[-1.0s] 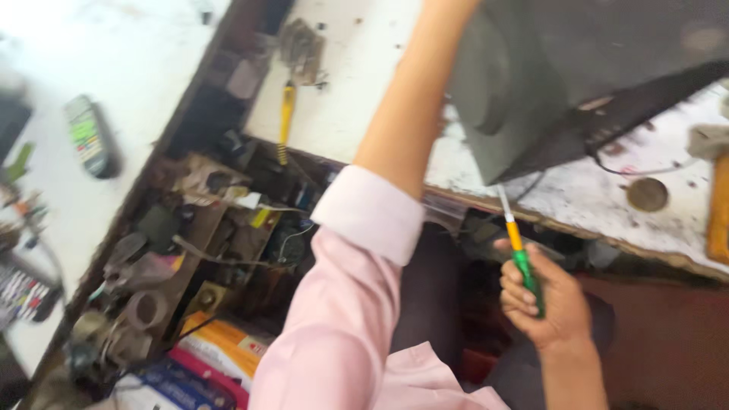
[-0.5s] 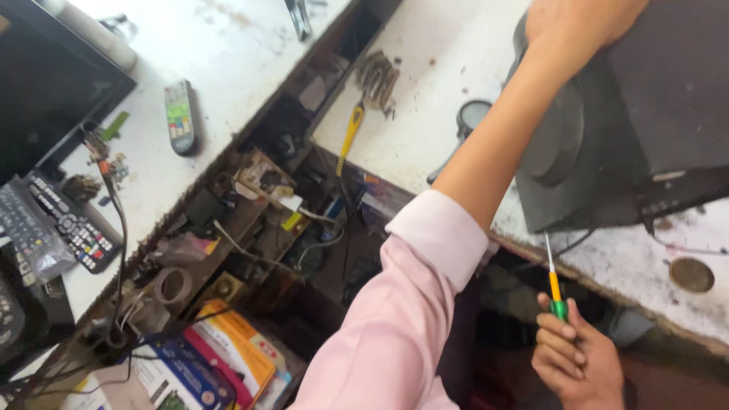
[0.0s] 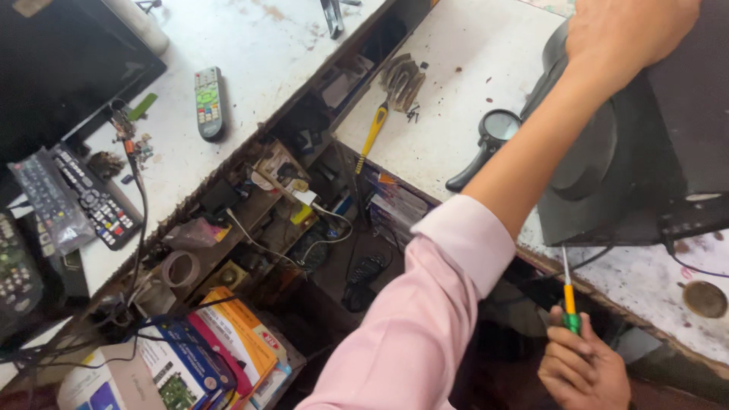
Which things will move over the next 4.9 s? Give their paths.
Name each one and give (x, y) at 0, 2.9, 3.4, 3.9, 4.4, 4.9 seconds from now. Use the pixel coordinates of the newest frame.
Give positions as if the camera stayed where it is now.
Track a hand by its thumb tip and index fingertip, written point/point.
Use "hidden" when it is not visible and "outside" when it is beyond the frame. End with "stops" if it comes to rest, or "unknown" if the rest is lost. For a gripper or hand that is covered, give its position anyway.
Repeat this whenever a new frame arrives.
green and yellow screwdriver: (569, 304) (549, 310) (554, 306) (600, 339) (598, 370) (573, 354)
right hand: (592, 315)/(572, 313) (559, 315)/(541, 311) (575, 312)/(542, 312) (628, 344)/(585, 339) (624, 380)/(583, 366) (577, 376)/(563, 359)

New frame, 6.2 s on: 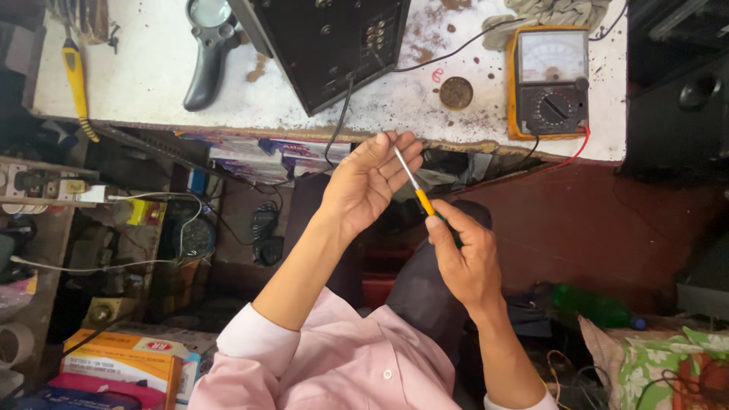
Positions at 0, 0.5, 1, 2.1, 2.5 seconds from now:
green and yellow screwdriver: (426, 204) (427, 199) (432, 141) (426, 125) (429, 119)
small dark screw: (393, 143) (396, 138) (401, 81) (397, 72) hidden
left hand: (380, 136)/(394, 135) (386, 134)/(401, 135) (397, 93)/(411, 91) (403, 84)/(413, 83) (414, 81)/(420, 84)
right hand: (431, 220)/(432, 201) (434, 214)/(430, 200) (434, 158)/(439, 144) (433, 125)/(434, 118) (441, 124)/(431, 143)

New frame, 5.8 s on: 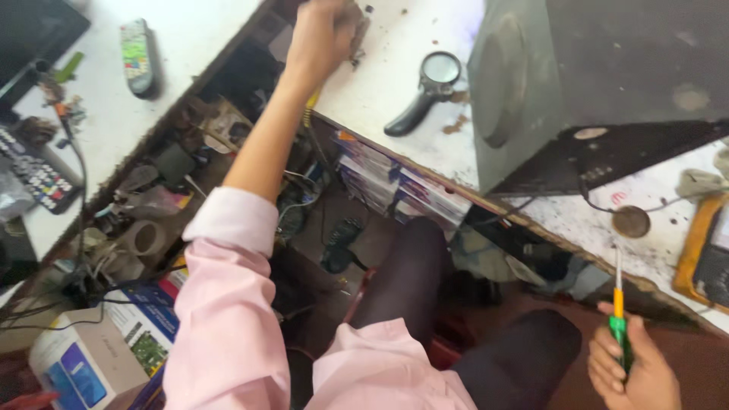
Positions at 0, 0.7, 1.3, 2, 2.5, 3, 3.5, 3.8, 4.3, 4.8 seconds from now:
green and yellow screwdriver: (618, 307) (604, 332) (511, 310) (548, 333) (595, 340) (652, 263) (648, 255) (647, 254) (647, 249) (657, 242)
small dark screw: hidden hidden hidden (522, 276) (572, 234) (632, 183) (633, 179) (633, 177) (634, 172) hidden
left hand: (345, 35)/(346, 31) (364, 71)/(355, 71) (452, 236)/(458, 233) (519, 271)/(526, 278) (578, 266)/(586, 265) (614, 199)/(628, 204) (616, 196)/(628, 202) (621, 195)/(632, 204) (622, 194)/(633, 203) (647, 197)/(651, 205)
right hand: (640, 317)/(600, 306) (623, 345)/(589, 327) (510, 332)/(517, 305) (555, 355)/(557, 332) (592, 362)/(607, 346) (644, 284)/(668, 267) (641, 275)/(663, 260) (641, 275)/(665, 262) (639, 271)/(660, 256) (640, 268)/(677, 260)

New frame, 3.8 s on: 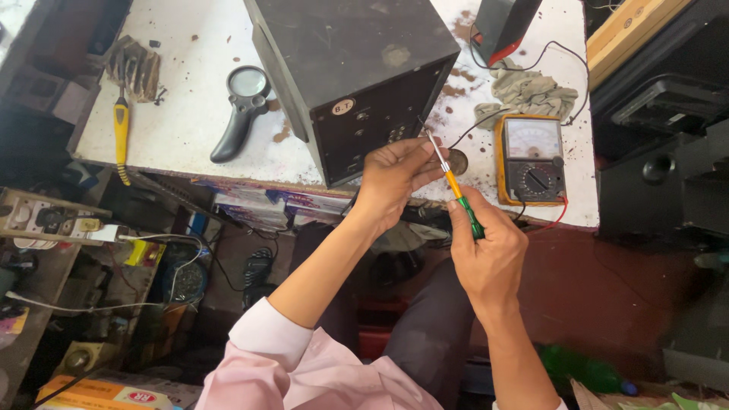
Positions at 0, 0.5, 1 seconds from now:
green and yellow screwdriver: (453, 184) (451, 180) (468, 171)
left hand: (426, 144)/(439, 147) (426, 143)/(439, 146) (450, 137)/(457, 142)
right hand: (455, 203)/(467, 185) (452, 200)/(462, 182) (465, 195)/(486, 178)

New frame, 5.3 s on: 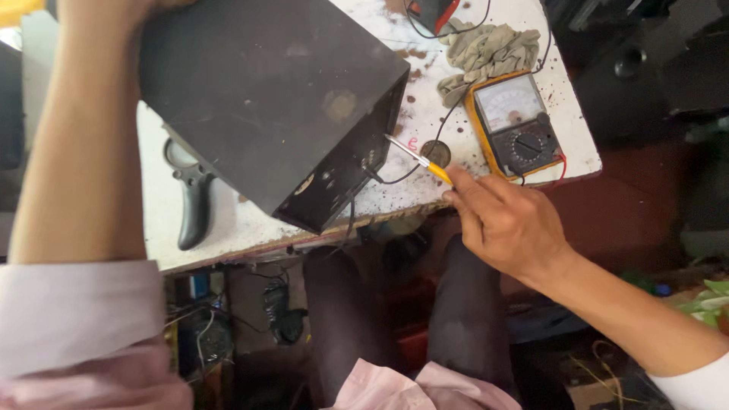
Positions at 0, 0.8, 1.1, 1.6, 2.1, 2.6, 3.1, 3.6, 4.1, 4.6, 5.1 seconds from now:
green and yellow screwdriver: (440, 173) (514, 188) (502, 189) (509, 209) (505, 214) (397, 303) (405, 310) (443, 282) (482, 165) (476, 159) (473, 150)
small dark screw: hidden hidden hidden hidden hidden hidden (340, 259) (385, 228) (408, 99) (405, 93) (400, 90)
right hand: (454, 195)/(453, 170) (525, 187)/(493, 208) (525, 190)/(493, 203) (533, 211)/(501, 222) (528, 216)/(496, 225) (422, 328)/(410, 298) (426, 332)/(414, 303) (461, 305)/(459, 283) (496, 192)/(497, 167) (491, 188)/(494, 162) (489, 182)/(492, 156)

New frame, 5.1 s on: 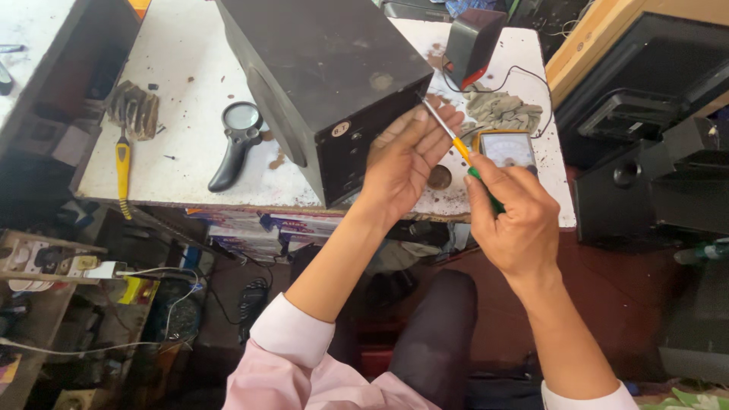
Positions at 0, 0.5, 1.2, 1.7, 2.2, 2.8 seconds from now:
green and yellow screwdriver: (462, 149) (459, 190) (367, 233) (366, 232) stops
small dark screw: (419, 97) (380, 135) (332, 183) stops
left hand: (419, 111)/(438, 103) (411, 135)/(431, 133) (329, 188)/(345, 186) (328, 186)/(344, 184) (331, 188)/(347, 179) (323, 188)/(329, 187)
right hand: (470, 179)/(475, 155) (464, 212)/(468, 194) (375, 259)/(375, 234) (372, 259)/(372, 233) (375, 248)/(377, 229) (381, 243)/(381, 243)

